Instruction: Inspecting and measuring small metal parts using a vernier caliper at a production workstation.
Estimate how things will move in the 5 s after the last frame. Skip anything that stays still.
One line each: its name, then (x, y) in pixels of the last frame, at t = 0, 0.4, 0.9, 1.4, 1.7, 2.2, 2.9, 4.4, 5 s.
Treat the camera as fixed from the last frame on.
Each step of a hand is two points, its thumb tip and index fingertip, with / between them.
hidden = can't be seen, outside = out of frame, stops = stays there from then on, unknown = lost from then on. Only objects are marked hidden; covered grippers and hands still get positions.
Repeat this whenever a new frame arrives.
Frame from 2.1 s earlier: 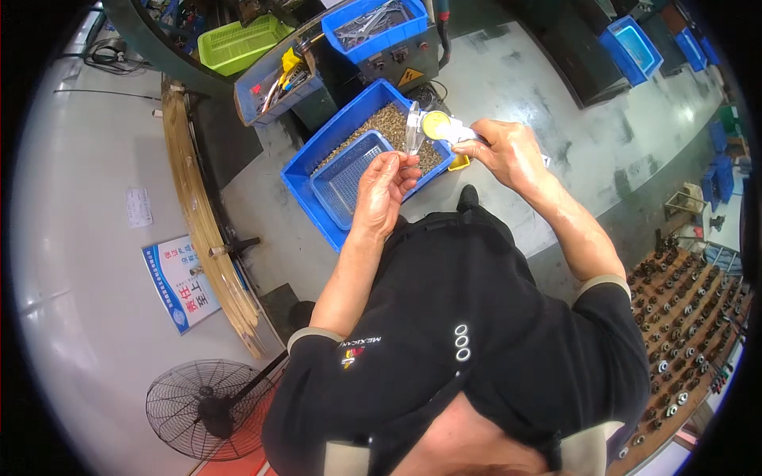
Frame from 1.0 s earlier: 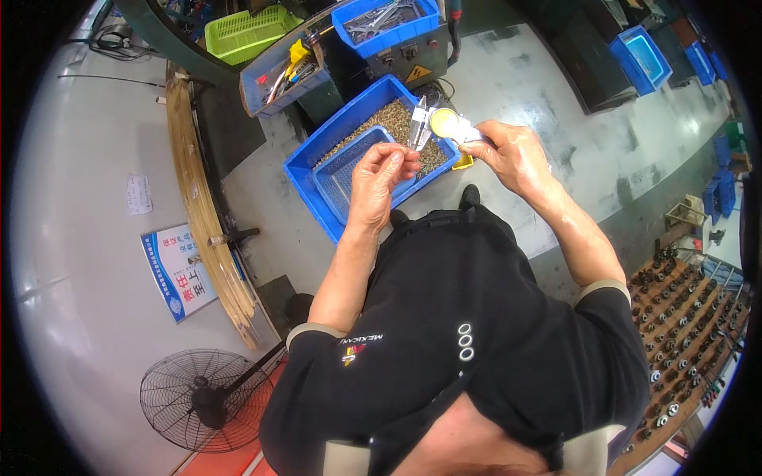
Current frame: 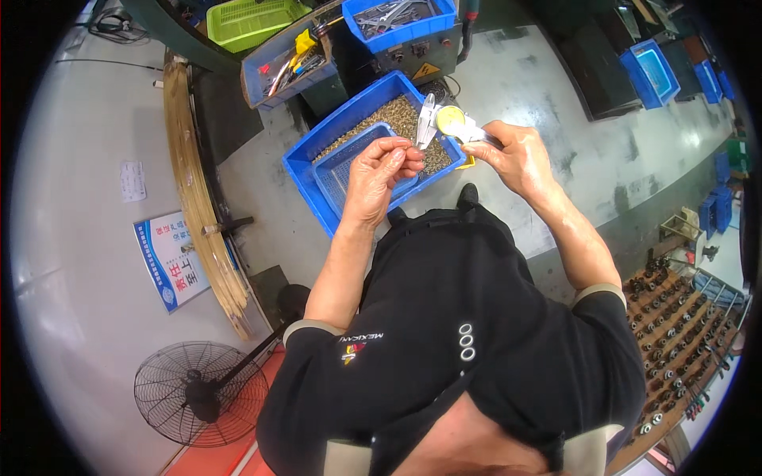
steel caliper with yellow dial: (460, 124) (457, 125) (461, 128) (460, 130) (463, 131) (466, 131) (466, 130) (468, 137) (473, 137)
small brass part: (414, 146) (416, 150) (420, 152) (418, 153) (421, 156) (424, 156) (424, 154) (428, 161) (431, 160)
left hand: (400, 150)/(406, 143) (407, 155)/(410, 147) (410, 158)/(414, 151) (413, 161)/(414, 152) (418, 161)/(417, 153) (423, 161)/(421, 151) (423, 160)/(422, 152) (429, 166)/(425, 155) (429, 166)/(426, 157)
right hand: (467, 151)/(486, 139) (469, 150)/(481, 136) (475, 154)/(484, 138) (476, 157)/(483, 136) (477, 157)/(485, 137) (480, 158)/(487, 137) (480, 155)/(490, 138) (485, 162)/(497, 144) (489, 163)/(499, 143)

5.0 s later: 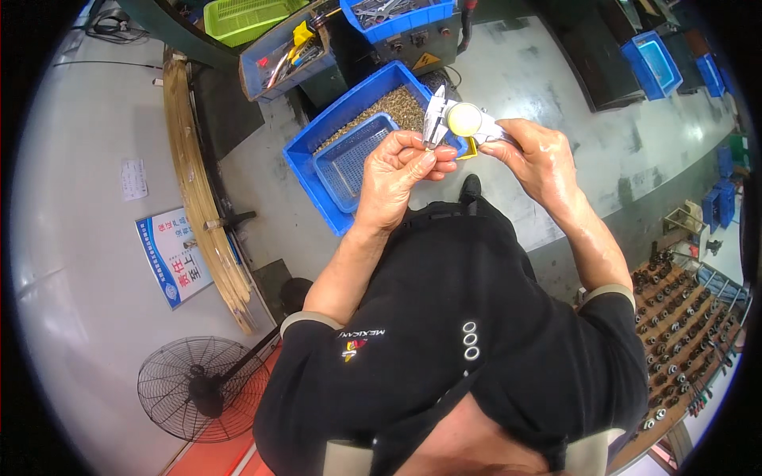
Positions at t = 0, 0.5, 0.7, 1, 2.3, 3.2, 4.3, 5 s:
right hand: (490, 149)/(500, 128) (491, 148)/(502, 129) (491, 149)/(504, 131) (491, 148)/(505, 132) (491, 152)/(510, 136) (492, 153)/(513, 140) (494, 153)/(517, 145) (494, 152)/(508, 134)

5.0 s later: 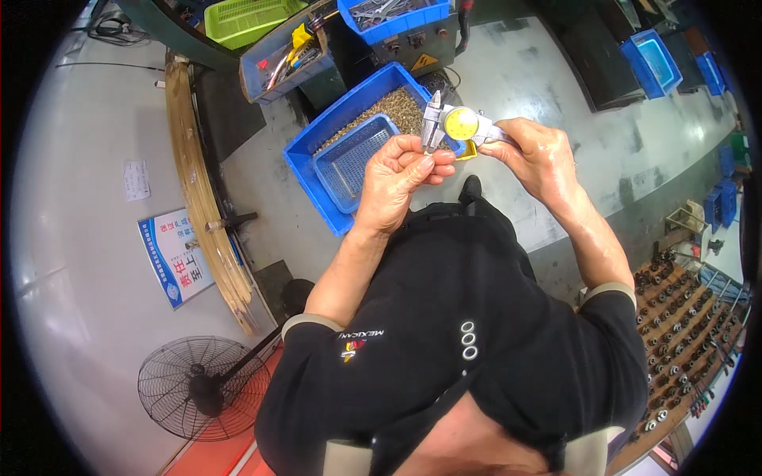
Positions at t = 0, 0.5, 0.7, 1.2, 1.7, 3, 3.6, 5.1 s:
steel caliper with yellow dial: (469, 126) (472, 127) (472, 126) (471, 124) (471, 123) (471, 121) (473, 125) (486, 127)

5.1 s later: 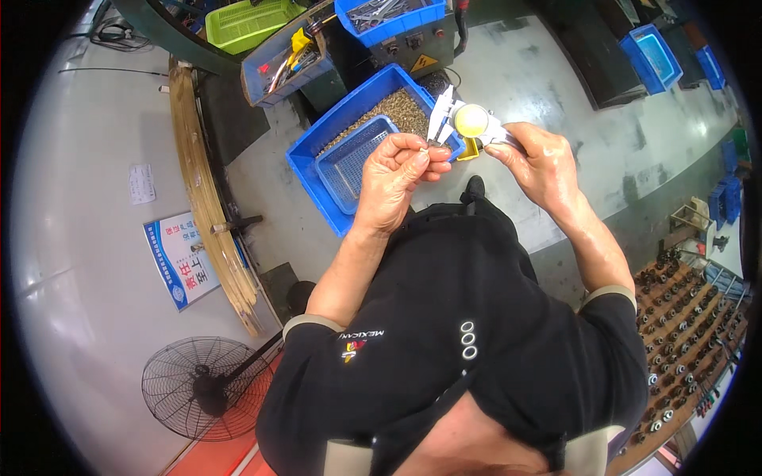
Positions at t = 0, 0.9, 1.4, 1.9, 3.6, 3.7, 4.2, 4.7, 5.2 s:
steel caliper with yellow dial: (480, 124) (475, 124) (470, 120) (459, 113) (467, 111) stops
small brass part: hidden hidden (425, 142) (413, 138) hidden (419, 131) (418, 127) stops
right hand: (493, 149)/(506, 134) (491, 150)/(512, 138) (486, 145)/(510, 135) (480, 137)/(496, 122) (485, 138)/(501, 123) (485, 139)/(501, 126) (484, 136)/(501, 121) stops

